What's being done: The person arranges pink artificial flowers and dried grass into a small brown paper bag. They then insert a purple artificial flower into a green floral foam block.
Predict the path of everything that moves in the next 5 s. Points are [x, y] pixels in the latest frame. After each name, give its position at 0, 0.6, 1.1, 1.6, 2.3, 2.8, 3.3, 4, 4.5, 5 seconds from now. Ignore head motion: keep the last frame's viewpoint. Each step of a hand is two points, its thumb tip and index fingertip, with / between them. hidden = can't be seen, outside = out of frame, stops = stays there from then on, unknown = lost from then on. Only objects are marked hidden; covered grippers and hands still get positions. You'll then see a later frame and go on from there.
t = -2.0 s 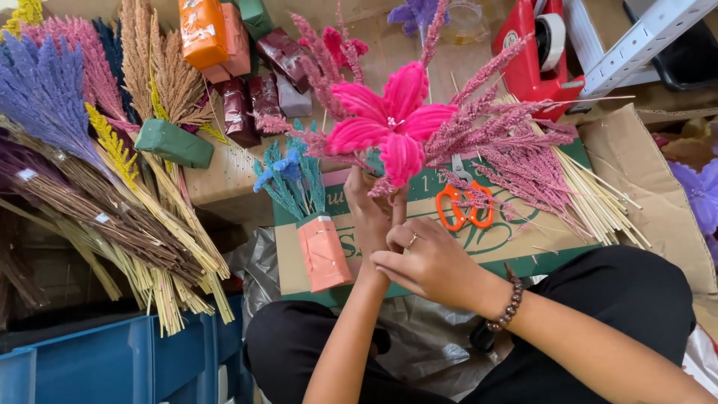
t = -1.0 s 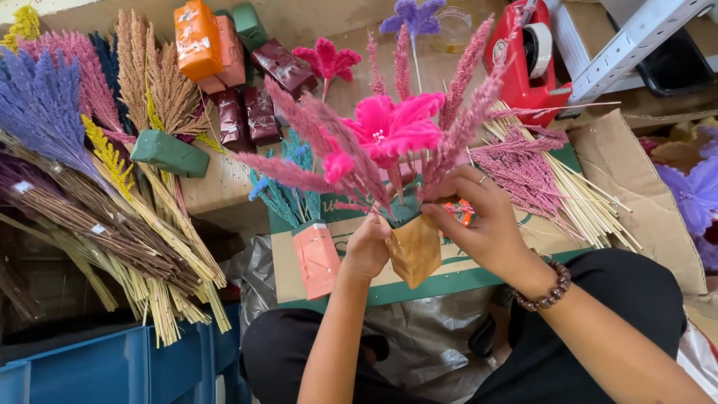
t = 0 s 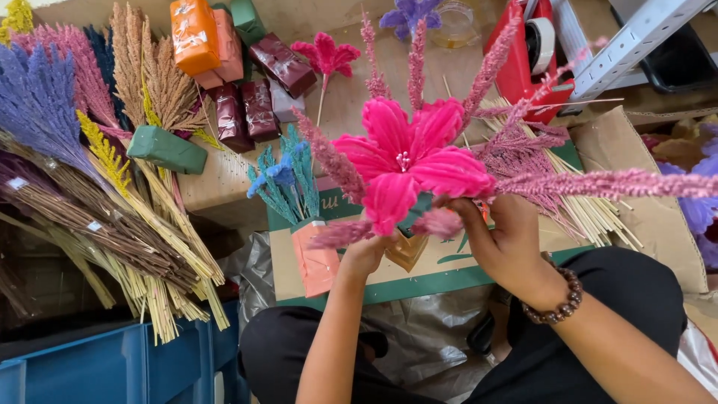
left hand: [394, 237]/[389, 229] [395, 234]/[387, 233] [398, 236]/[381, 234] [398, 235]/[383, 236] [393, 236]/[399, 222] [392, 237]/[385, 189] [384, 236]/[398, 174] [390, 239]/[386, 199] [389, 239]/[395, 187] [390, 241]/[397, 186]
right hand: [457, 200]/[452, 204] [444, 208]/[440, 208] [440, 206]/[436, 204] [444, 215]/[438, 214] [419, 215]/[423, 215] [422, 206]/[431, 209] [431, 195]/[433, 193] [471, 184]/[469, 196] [470, 184]/[464, 188] [456, 189]/[447, 194]

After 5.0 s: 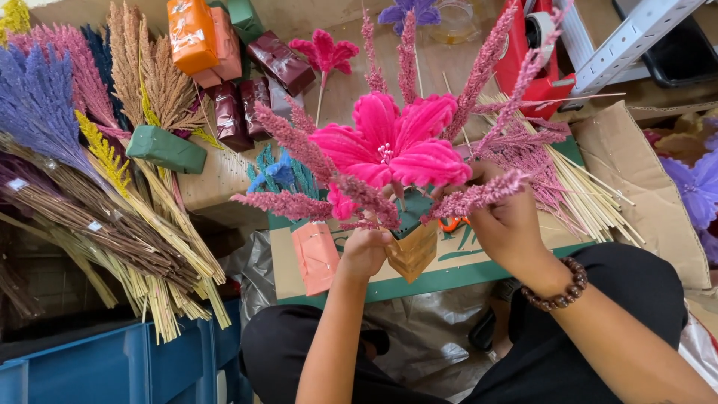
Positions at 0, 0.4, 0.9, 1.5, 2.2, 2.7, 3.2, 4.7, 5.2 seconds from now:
pink flower and dried grass arrangement in brown paper base: [398, 184] [395, 183] [401, 184] [401, 185] [395, 184] [394, 183] [391, 182] [389, 168] [407, 157]
left hand: [390, 240]/[398, 185] [388, 238]/[399, 187] [389, 237]/[395, 185] [390, 237]/[396, 187] [388, 237]/[398, 182] [384, 239]/[394, 187] [382, 237]/[392, 174] [400, 202]/[355, 177] [387, 204]/[375, 171]
right hand: [457, 186]/[448, 192] [446, 187]/[444, 200] [467, 179]/[464, 187] [467, 176]/[462, 186] [446, 193]/[444, 202] [432, 198]/[436, 209] [431, 197]/[432, 200] [392, 227]/[402, 195] [409, 198]/[416, 185]

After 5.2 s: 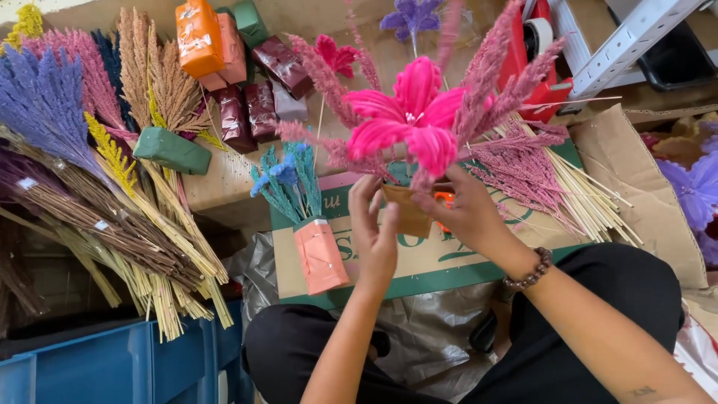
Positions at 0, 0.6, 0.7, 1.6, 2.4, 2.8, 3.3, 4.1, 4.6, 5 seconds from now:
pink flower and dried grass arrangement in brown paper base: [409, 157] [402, 169] [403, 169] [406, 168] [406, 170] [408, 169] [410, 175] [411, 171] [410, 165] [393, 171]
left hand: [389, 202]/[377, 171] [378, 190]/[378, 186] [379, 191]/[379, 189] [381, 195]/[382, 196] [380, 196]/[380, 191] [383, 194]/[381, 192] [390, 200]/[390, 196] [389, 204]/[386, 198] [401, 207]/[397, 202] [403, 212]/[396, 205]
right hand: [411, 197]/[418, 185] [412, 198]/[415, 191] [413, 199]/[412, 189] [421, 196]/[419, 178] [422, 195]/[420, 175] [416, 194]/[409, 164] [428, 196]/[419, 173] [416, 200]/[411, 175] [427, 199]/[426, 176] [402, 200]/[419, 173]

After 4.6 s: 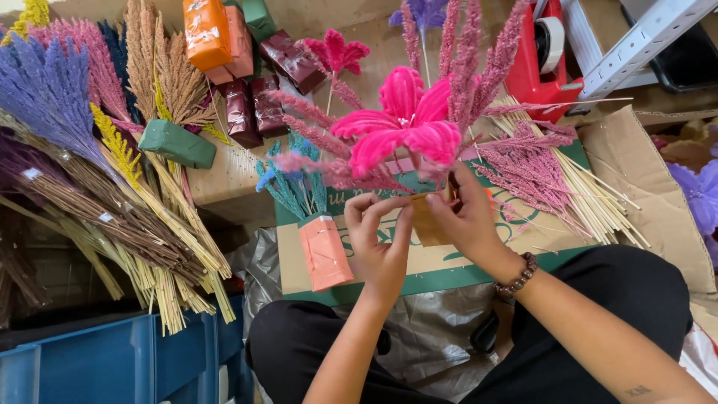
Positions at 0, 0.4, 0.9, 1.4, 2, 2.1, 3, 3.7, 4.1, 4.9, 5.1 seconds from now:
pink flower and dried grass arrangement in brown paper base: [417, 163] [401, 168] [400, 169] [400, 167] [408, 164] [409, 165] [401, 170] [402, 172] [394, 182] [380, 198] [382, 196]
left hand: [408, 204]/[405, 199] [410, 209]/[403, 202] [408, 214]/[405, 223] [408, 213]/[403, 205] [411, 208]/[376, 180] [418, 208]/[384, 176] [371, 177]/[376, 178] [366, 180]/[370, 178] [353, 212]/[356, 209] [344, 218]/[348, 212] [343, 217]/[347, 212]
right hand: [433, 197]/[433, 174] [410, 197]/[426, 171] [416, 198]/[429, 169] [412, 200]/[422, 176] [412, 199]/[415, 215] [408, 200]/[410, 211] [418, 213]/[403, 193] [432, 216]/[421, 212] [407, 212]/[452, 242] [417, 223]/[404, 234] [414, 222]/[395, 227]

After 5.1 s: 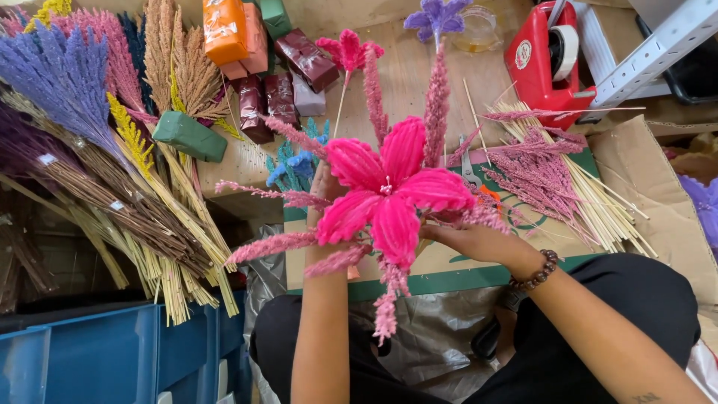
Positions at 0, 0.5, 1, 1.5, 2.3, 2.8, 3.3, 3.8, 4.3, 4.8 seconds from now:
pink flower and dried grass arrangement in brown paper base: [389, 200] [406, 177] [402, 181] [400, 185] [422, 159] [408, 166] [413, 175] [415, 172] [416, 171] [419, 158]
left hand: [349, 220]/[353, 214] [348, 220]/[351, 213] [348, 218]/[351, 210] [365, 195]/[368, 184] [388, 185]/[390, 177] [393, 182]/[381, 169] [387, 182]/[377, 171] [358, 203]/[353, 195] [389, 186]/[381, 177] [399, 198]/[392, 196]
right hand: [421, 227]/[401, 232] [433, 219]/[432, 229] [433, 217]/[476, 253] [431, 212]/[424, 216] [423, 197]/[431, 184] [434, 195]/[436, 170] [427, 203]/[439, 207] [438, 197]/[438, 197] [443, 199]/[450, 180] [444, 191]/[445, 176]

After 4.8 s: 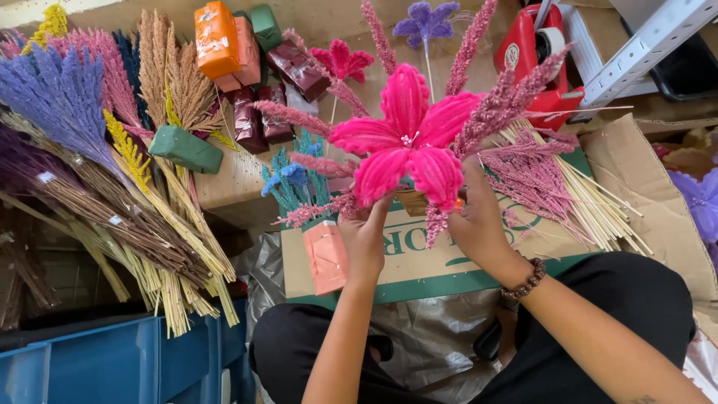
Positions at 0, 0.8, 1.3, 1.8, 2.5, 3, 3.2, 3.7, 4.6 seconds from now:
pink flower and dried grass arrangement in brown paper base: [412, 159] [405, 185] [412, 174] [408, 166] [409, 165] [409, 168] [409, 168] [407, 171] [400, 177]
left hand: [393, 200]/[387, 198] [390, 201]/[384, 196] [393, 197]/[384, 191] [385, 193]/[377, 189] [385, 194]/[372, 187] [381, 193]/[379, 187] [385, 192]/[385, 187] [391, 194]/[386, 187] [374, 189]/[370, 186]
right hand: [437, 192]/[438, 177] [433, 200]/[442, 182] [426, 205]/[435, 182] [417, 205]/[429, 183] [415, 204]/[424, 180] [417, 205]/[423, 180] [415, 205]/[422, 181] [410, 209]/[414, 184] [411, 216]/[412, 188]

